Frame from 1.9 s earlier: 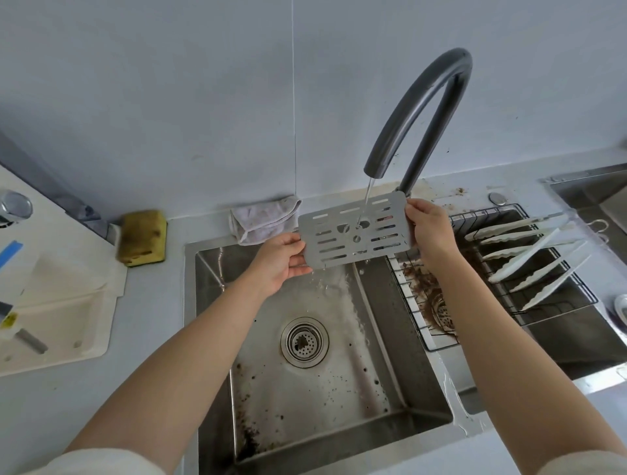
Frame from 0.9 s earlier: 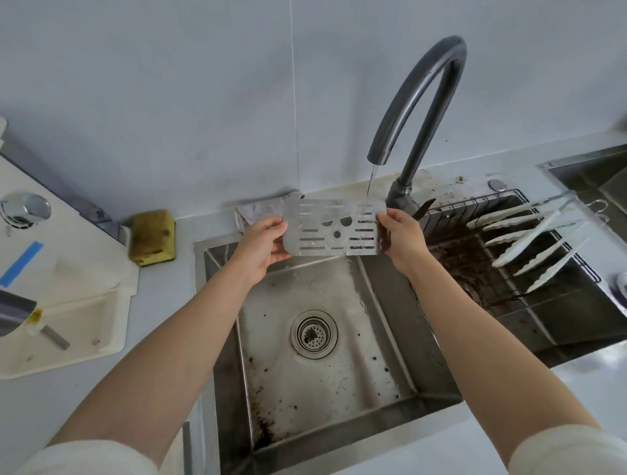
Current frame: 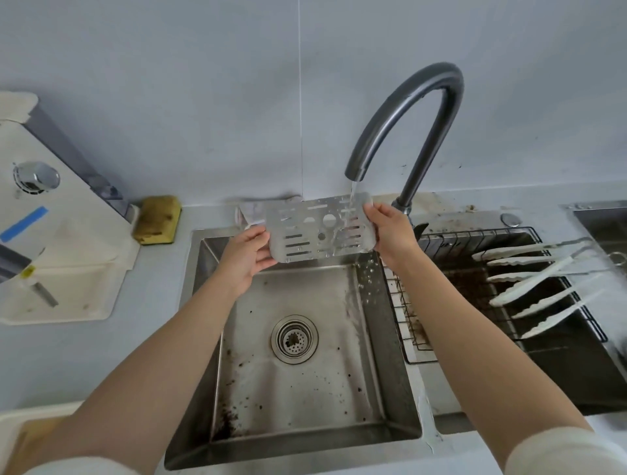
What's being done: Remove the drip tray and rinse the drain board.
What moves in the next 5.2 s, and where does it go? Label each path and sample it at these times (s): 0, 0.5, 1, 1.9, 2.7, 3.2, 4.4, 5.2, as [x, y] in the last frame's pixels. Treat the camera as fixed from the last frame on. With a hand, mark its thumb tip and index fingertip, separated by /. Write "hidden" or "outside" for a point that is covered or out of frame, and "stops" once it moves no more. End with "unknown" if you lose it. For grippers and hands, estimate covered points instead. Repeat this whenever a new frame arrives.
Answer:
slotted metal drain plate: [321, 229] [372, 229] [394, 226] [328, 221] [298, 253] [310, 251] [277, 253] [215, 277]
dark faucet lever: [419, 230] [419, 230] [419, 230] [419, 230] [419, 230] [406, 235] [404, 229] [414, 227]
left hand: [269, 236]/[275, 227] [323, 243]/[332, 237] [346, 232]/[350, 231] [284, 217]/[287, 218] [249, 245]/[264, 239] [263, 243]/[278, 237] [236, 239]/[251, 237] [178, 257]/[184, 276]
right hand: [362, 206]/[356, 215] [417, 198]/[409, 204] [447, 199]/[438, 208] [380, 201]/[371, 205] [345, 229]/[329, 236] [405, 217]/[404, 224] [408, 198]/[399, 209] [362, 226]/[389, 224]

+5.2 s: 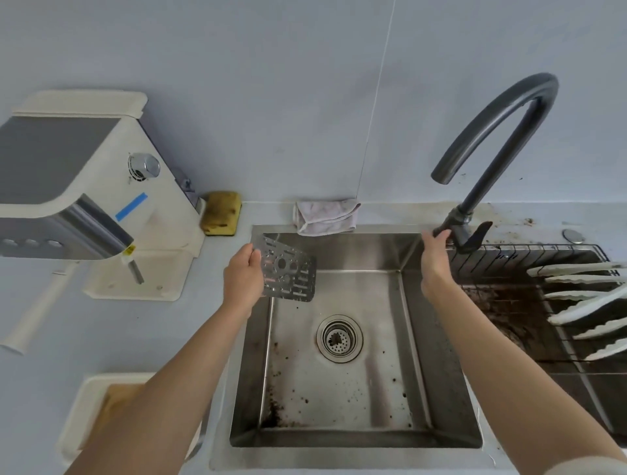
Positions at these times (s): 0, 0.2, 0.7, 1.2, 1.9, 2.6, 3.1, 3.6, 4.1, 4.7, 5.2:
slotted metal drain plate: [285, 268] [276, 269] [269, 267] [273, 268] [272, 265] [271, 255] [266, 247] [305, 239] [308, 240] [287, 252] [286, 256]
pale lilac cloth: [326, 216] [326, 216] [326, 216] [325, 211] [324, 211] [310, 199] [279, 228] [274, 234] [275, 234] [292, 244] [310, 250]
left hand: [253, 247]/[259, 265] [249, 246]/[258, 257] [242, 246]/[249, 259] [247, 250]/[257, 262] [241, 250]/[257, 254] [239, 243]/[256, 246] [251, 224]/[266, 228] [281, 220]/[293, 226] [274, 226]/[289, 223] [260, 233]/[278, 235] [255, 240]/[274, 242]
right hand: [424, 231]/[449, 231] [363, 236]/[391, 225] [311, 240]/[313, 202] [314, 225]/[312, 207] [313, 223]/[313, 209] [315, 198]/[316, 206] [283, 215]/[283, 230] [277, 205]/[279, 196] [268, 217]/[275, 202] [285, 222]/[288, 214] [305, 226]/[309, 216]

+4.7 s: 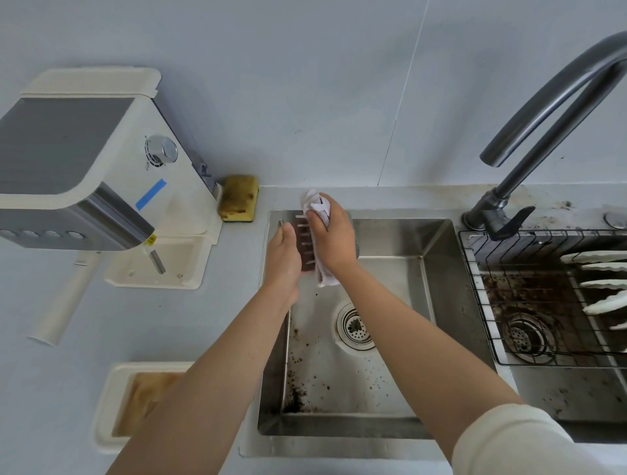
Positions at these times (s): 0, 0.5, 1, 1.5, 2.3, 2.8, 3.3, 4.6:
slotted metal drain plate: [313, 241] [313, 245] [317, 246] [309, 249] [291, 246] [293, 250] [280, 265] [237, 328]
pale lilac cloth: [319, 233] [337, 238] [350, 241] [359, 243] [357, 200] [348, 202] [352, 205] [352, 205]
left hand: [285, 221]/[304, 223] [280, 229]/[301, 231] [272, 230]/[292, 227] [262, 236]/[277, 236] [242, 237]/[259, 233] [246, 240]/[262, 236] [227, 253]/[247, 251] [200, 313]/[184, 325]
right hand: [310, 209]/[312, 200] [330, 212]/[334, 201] [346, 213]/[350, 204] [353, 214]/[355, 210] [339, 197]/[329, 185] [334, 212]/[332, 188] [322, 245]/[320, 241] [281, 326]/[280, 320]

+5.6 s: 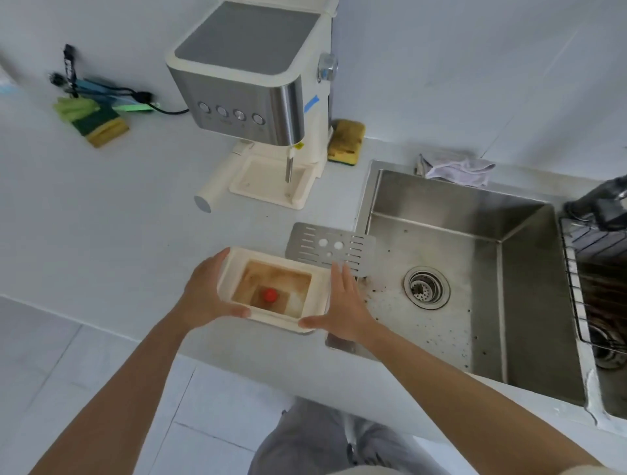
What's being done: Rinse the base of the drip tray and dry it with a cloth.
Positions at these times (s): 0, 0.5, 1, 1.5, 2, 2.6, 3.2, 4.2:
cream drip tray with red float: [273, 290] [271, 290] [276, 277] [361, 249] [466, 239] [504, 227] [498, 221] [486, 229]
left hand: [259, 314]/[234, 251] [251, 328]/[245, 264] [255, 314]/[234, 245] [334, 277]/[315, 215] [436, 255]/[428, 200] [480, 226]/[471, 177] [500, 202]/[480, 162] [509, 193]/[467, 174]
right hand: [295, 320]/[334, 258] [285, 334]/[330, 269] [297, 324]/[328, 252] [382, 302]/[404, 237] [485, 297]/[507, 241] [521, 276]/[523, 234] [516, 259]/[495, 255] [517, 247]/[479, 263]

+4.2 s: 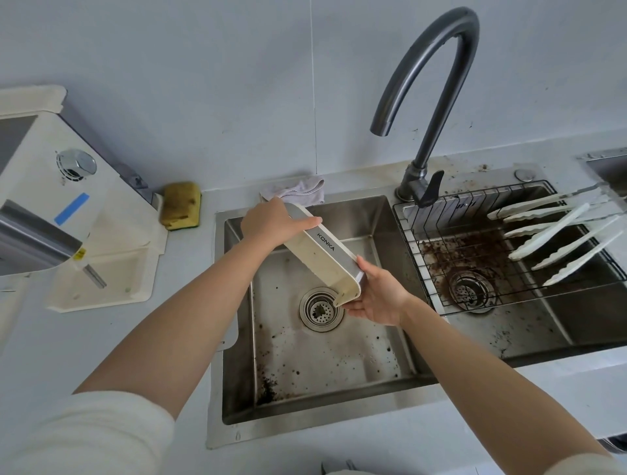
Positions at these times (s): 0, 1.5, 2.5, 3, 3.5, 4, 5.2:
cream drip tray with red float: [321, 253] [323, 231] [342, 218] [342, 222] [339, 224] [326, 232] [373, 228]
left hand: [320, 217]/[285, 208] [283, 227]/[283, 224] [303, 215]/[304, 210] [303, 218]/[306, 213] [300, 221]/[301, 217] [286, 227]/[288, 226] [319, 221]/[333, 229]
right hand: [350, 260]/[337, 280] [373, 231]/[392, 199] [423, 180]/[422, 177] [424, 182]/[417, 179] [440, 166]/[414, 187] [371, 217]/[361, 217] [420, 207]/[410, 205]

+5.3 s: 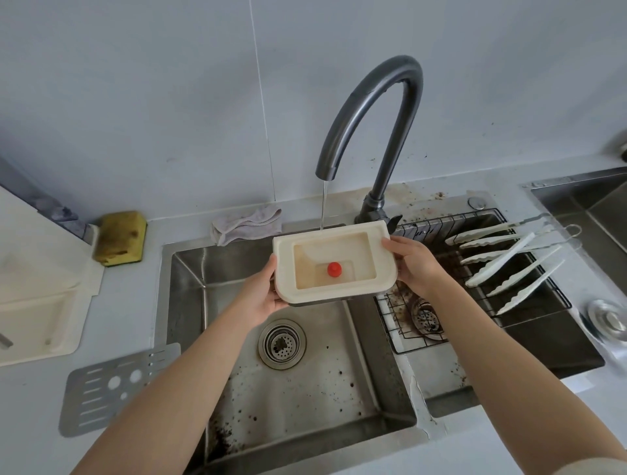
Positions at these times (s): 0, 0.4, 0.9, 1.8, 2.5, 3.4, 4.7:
cream drip tray with red float: [334, 262] [340, 248] [326, 236] [288, 220] [284, 229] [317, 261] [340, 226]
left hand: [277, 257]/[292, 264] [283, 242]/[297, 247] [268, 231]/[282, 229] [234, 208]/[235, 195] [250, 193]/[243, 204] [265, 262]/[273, 272] [291, 236]/[286, 224]
right hand: [380, 240]/[372, 237] [389, 231]/[381, 220] [378, 219]/[373, 196] [339, 217]/[330, 199] [328, 240]/[315, 233] [359, 232]/[355, 236] [393, 201]/[394, 177]

